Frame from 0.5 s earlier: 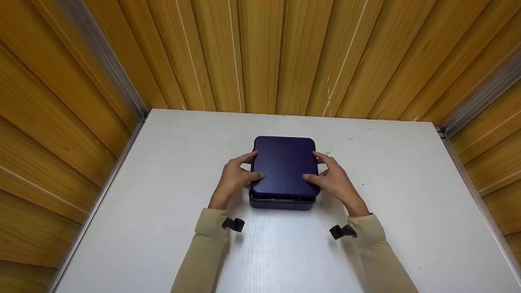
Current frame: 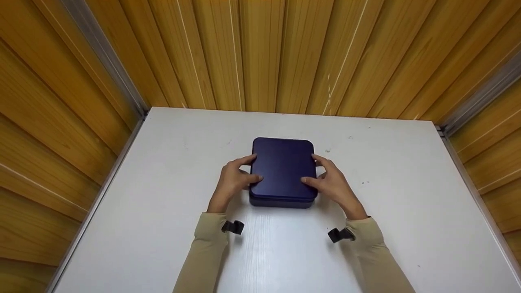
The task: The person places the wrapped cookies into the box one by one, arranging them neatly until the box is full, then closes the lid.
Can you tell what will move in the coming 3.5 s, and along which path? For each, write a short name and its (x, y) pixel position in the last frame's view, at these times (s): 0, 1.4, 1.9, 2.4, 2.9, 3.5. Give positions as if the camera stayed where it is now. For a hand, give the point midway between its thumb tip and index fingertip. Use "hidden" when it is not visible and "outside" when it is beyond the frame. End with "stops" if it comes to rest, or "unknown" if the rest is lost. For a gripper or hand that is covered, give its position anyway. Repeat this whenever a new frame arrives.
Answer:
left hand: (263, 169) (261, 166) (260, 152) stops
right hand: (313, 170) (310, 168) (309, 154) stops

